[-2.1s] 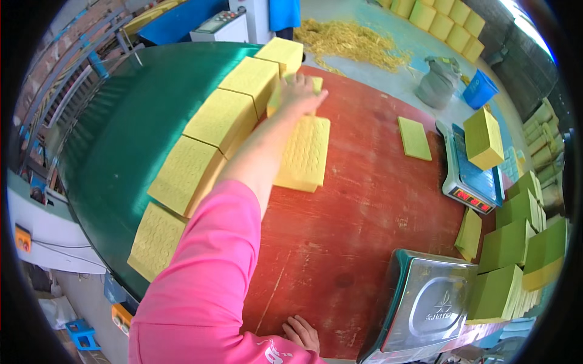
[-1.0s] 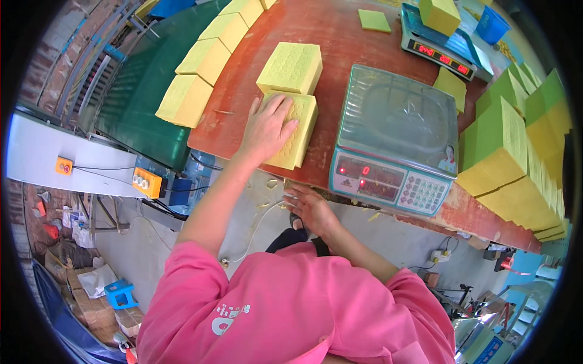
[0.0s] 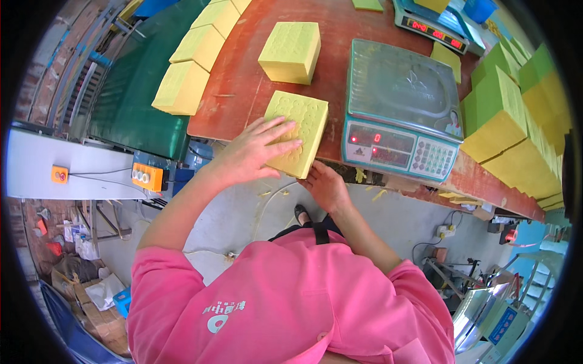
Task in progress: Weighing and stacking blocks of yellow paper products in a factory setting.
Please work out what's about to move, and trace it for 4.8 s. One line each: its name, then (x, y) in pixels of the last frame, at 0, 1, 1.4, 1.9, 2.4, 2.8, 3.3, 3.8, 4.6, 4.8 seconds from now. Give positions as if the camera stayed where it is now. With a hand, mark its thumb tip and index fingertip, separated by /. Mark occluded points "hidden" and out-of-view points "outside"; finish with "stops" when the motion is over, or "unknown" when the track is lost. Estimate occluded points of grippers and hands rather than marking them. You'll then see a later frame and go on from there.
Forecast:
yellow paper block: (293, 133) (380, 58) (408, 71) (414, 75) (414, 75) (414, 75) (414, 75) (414, 75) (414, 75) (403, 96)
yellow paper block: (291, 53) (291, 53) (291, 53) (295, 56) (271, 117) (253, 142) (281, 101) (424, 28) (417, 37) (420, 37)
left hand: (277, 172)/(297, 143) (354, 72)/(366, 65) (359, 93)/(383, 102) (306, 70)/(290, 38) (230, 139)/(227, 128) (221, 153)/(244, 146) (238, 121)/(253, 102) outside/(409, 10) (373, 7)/(382, 17) (394, 26)/(404, 34)
right hand: (320, 165)/(306, 159) (392, 84)/(411, 51) (412, 77)/(422, 55) (398, 84)/(406, 47) (281, 114)/(290, 95) (260, 150)/(282, 124) (346, 117)/(341, 112) (458, 38)/(443, 43) (456, 58)/(440, 54) (451, 57)/(432, 50)

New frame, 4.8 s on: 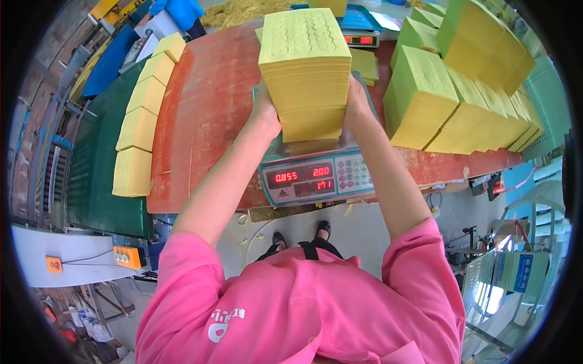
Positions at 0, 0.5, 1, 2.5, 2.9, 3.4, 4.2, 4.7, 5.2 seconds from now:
yellow paper block: (305, 59) (314, 70) stops
thin bunch of yellow paper sheets: (269, 34) (269, 34) (269, 34) (269, 34) (272, 33) (271, 33) (237, 176) (248, 207) (247, 85)
left hand: (273, 63)/(292, 63) (184, 170)/(194, 169) (201, 183)/(211, 180) (265, 57)/(264, 59) (275, 45)/(272, 42) (273, 40)/(272, 41) (232, 204)/(228, 202) (234, 225)/(239, 222) (198, 110)/(204, 122)
right hand: (344, 63)/(328, 63) (409, 164)/(394, 158) (386, 202)/(376, 196) (419, 180)/(412, 181) (418, 187)/(413, 184) (422, 176)/(419, 170) (412, 174)/(402, 176) (277, 218)/(272, 222) (282, 103)/(285, 77)

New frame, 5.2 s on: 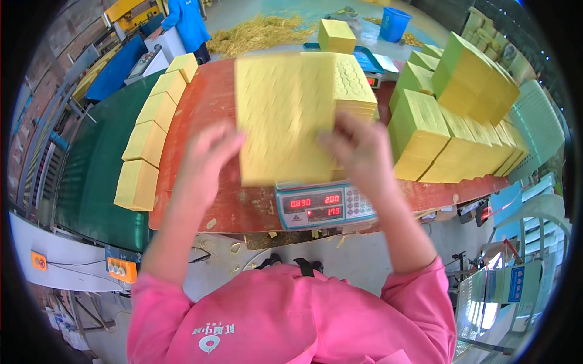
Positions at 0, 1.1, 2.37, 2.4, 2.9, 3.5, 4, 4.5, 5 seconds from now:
yellow paper block: (341, 153) (341, 153) (341, 153) (341, 153) (322, 163) (325, 186) (481, 174) (527, 132) (512, 117)
yellow paper block: (353, 96) (353, 96) (353, 96) (353, 96) (325, 120) (322, 137) (498, 129) (538, 113) (521, 96)
thin bunch of yellow paper sheets: (285, 118) (334, 74) (334, 76) (334, 76) (305, 112) (295, 116) (487, 85) (541, 101) (529, 88)
left hand: (242, 135)/(243, 147) (313, 72)/(303, 87) (236, 131)/(245, 133) (248, 109)/(254, 111) (304, 97)/(303, 107) (282, 110)/(288, 116) (510, 91)/(500, 79) (551, 102)/(553, 100) (539, 105)/(527, 93)
right hand: (320, 139)/(323, 117) (365, 77)/(369, 67) (371, 105)/(358, 106) (368, 101)/(355, 103) (358, 153)/(356, 145) (342, 202)/(326, 193) (487, 190)/(475, 173) (535, 139)/(530, 130) (519, 124)/(514, 118)

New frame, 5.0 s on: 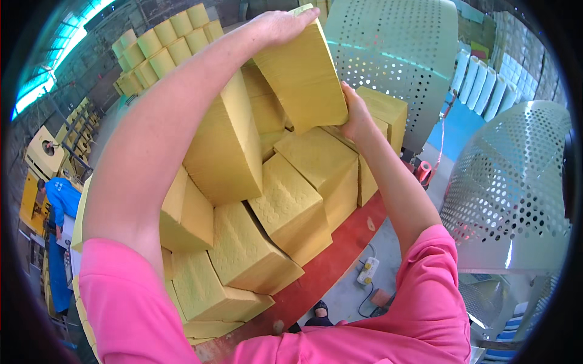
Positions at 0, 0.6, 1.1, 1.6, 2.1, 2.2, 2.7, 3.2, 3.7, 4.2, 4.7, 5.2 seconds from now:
yellow paper block: (312, 98) (308, 112) (324, 112) (324, 112) hidden hidden hidden hidden hidden hidden hidden hidden
yellow paper block: (291, 47) (293, 68) (312, 62) (312, 62) hidden hidden hidden hidden hidden hidden hidden hidden
thin bunch of yellow paper sheets: (296, 13) (301, 34) (324, 32) hidden hidden hidden hidden hidden hidden hidden hidden hidden
yellow paper block: outside outside outside outside outside outside outside outside outside (120, 361) (127, 343) (130, 351)
left hand: (328, 15)/(299, 27) (323, 37)/(310, 39) (345, 30)/(313, 34) (301, 342)/(288, 325) outside outside unknown
right hand: (343, 84)/(328, 85) (339, 102)/(340, 99) (367, 173)/(368, 151) (329, 273)/(324, 268) outside outside outside outside outside outside (128, 363)/(117, 344) outside

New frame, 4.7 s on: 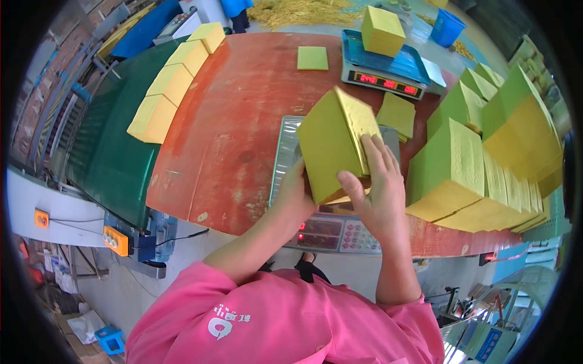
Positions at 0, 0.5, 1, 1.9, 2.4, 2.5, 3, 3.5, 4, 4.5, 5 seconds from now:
yellow paper block: (339, 146) (330, 158) (330, 158) (330, 158) (330, 158) (330, 158) (330, 158) (330, 158) (323, 181) (331, 159) (331, 159)
yellow paper block: (152, 118) (152, 118) (163, 123) (205, 224) (204, 235) (202, 222) (331, 124) (334, 134) (330, 117) (349, 105) (349, 105)
left hand: (309, 154)/(327, 154) (148, 128)/(142, 125) (156, 121)/(162, 117) (187, 231)/(206, 221) (187, 252)/(186, 227) (193, 247)/(183, 213) (309, 93)/(313, 104) (307, 103)/(307, 109) (292, 111)/(305, 111) (263, 113)/(274, 109) (189, 187)/(196, 190)
right hand: (341, 177)/(370, 140) (322, 203)/(333, 162) (220, 221)/(216, 197) (218, 224)/(233, 208) (242, 237)/(259, 211) (269, 220)/(273, 200) (379, 105)/(362, 109) (373, 117)/(356, 121) (373, 134)/(353, 125) (396, 176)/(392, 157) (409, 251)/(407, 243)

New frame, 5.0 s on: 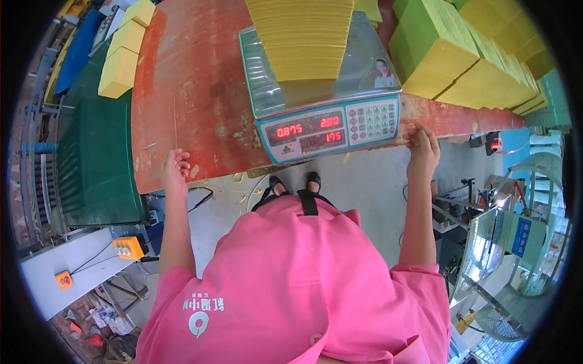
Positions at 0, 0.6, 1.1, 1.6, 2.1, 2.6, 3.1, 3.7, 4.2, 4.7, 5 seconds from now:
thin bunch of yellow paper sheets: outside outside outside outside outside (221, 52) (216, 148) (258, 188) (210, 123) outside outside
left hand: (170, 152)/(179, 152) (173, 150)/(180, 148) (194, 100)/(201, 101) (243, 1)/(243, 1) outside (213, 84)/(213, 81) (208, 180)/(205, 181) (255, 215)/(261, 210) (184, 148)/(193, 141) outside outside
right hand: (421, 132)/(416, 124) (414, 110)/(409, 104) (417, 118)/(415, 112) (423, 130)/(422, 124) (424, 137)/(427, 133) (421, 126)/(421, 120) (409, 126)/(407, 121) (285, 192)/(279, 184) (279, 136)/(278, 128) outside outside

